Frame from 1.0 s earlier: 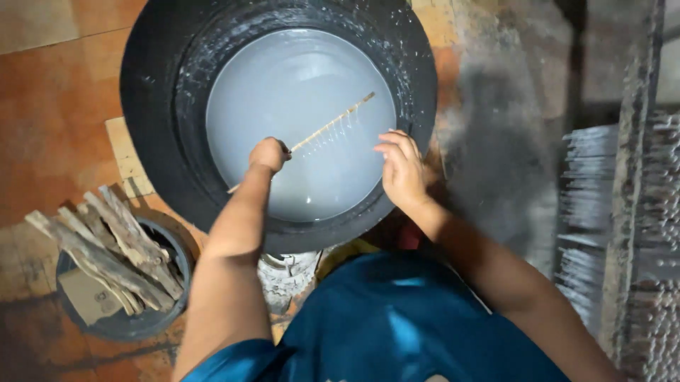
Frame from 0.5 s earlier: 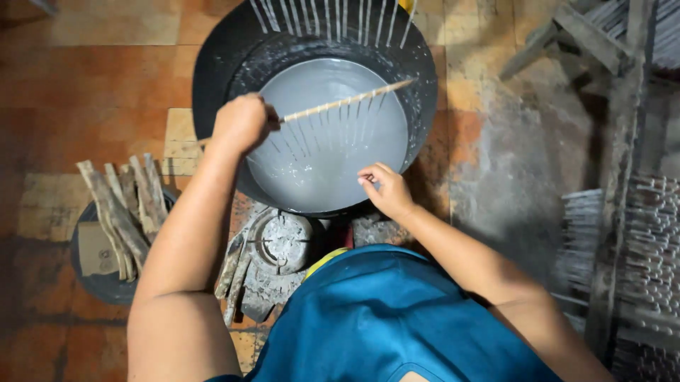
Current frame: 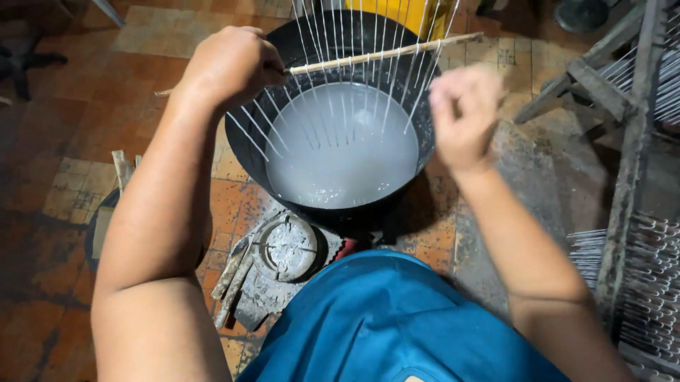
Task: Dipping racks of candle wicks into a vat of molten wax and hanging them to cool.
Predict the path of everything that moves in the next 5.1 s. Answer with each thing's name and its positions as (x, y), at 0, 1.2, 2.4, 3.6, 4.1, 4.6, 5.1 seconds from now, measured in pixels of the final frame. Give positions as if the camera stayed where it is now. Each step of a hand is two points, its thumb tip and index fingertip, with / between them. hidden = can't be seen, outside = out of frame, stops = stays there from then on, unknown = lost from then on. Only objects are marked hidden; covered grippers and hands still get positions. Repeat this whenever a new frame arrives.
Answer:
wooden stick with hanging candle wicks: (338, 66) (343, 81) (324, 75) (351, 158) (355, 162) (355, 168) (352, 146)
left hand: (284, 80)/(281, 73) (288, 94)/(292, 85) (268, 81)/(274, 73) (316, 156)/(317, 159) (328, 162)/(328, 165) (331, 169)/(329, 168) (318, 147)/(317, 146)
right hand: (445, 85)/(437, 98) (422, 61)/(422, 62) (389, 69)/(390, 61) (380, 165)/(376, 158) (391, 162)/(384, 151) (388, 171)/(380, 160) (405, 208)/(400, 205)

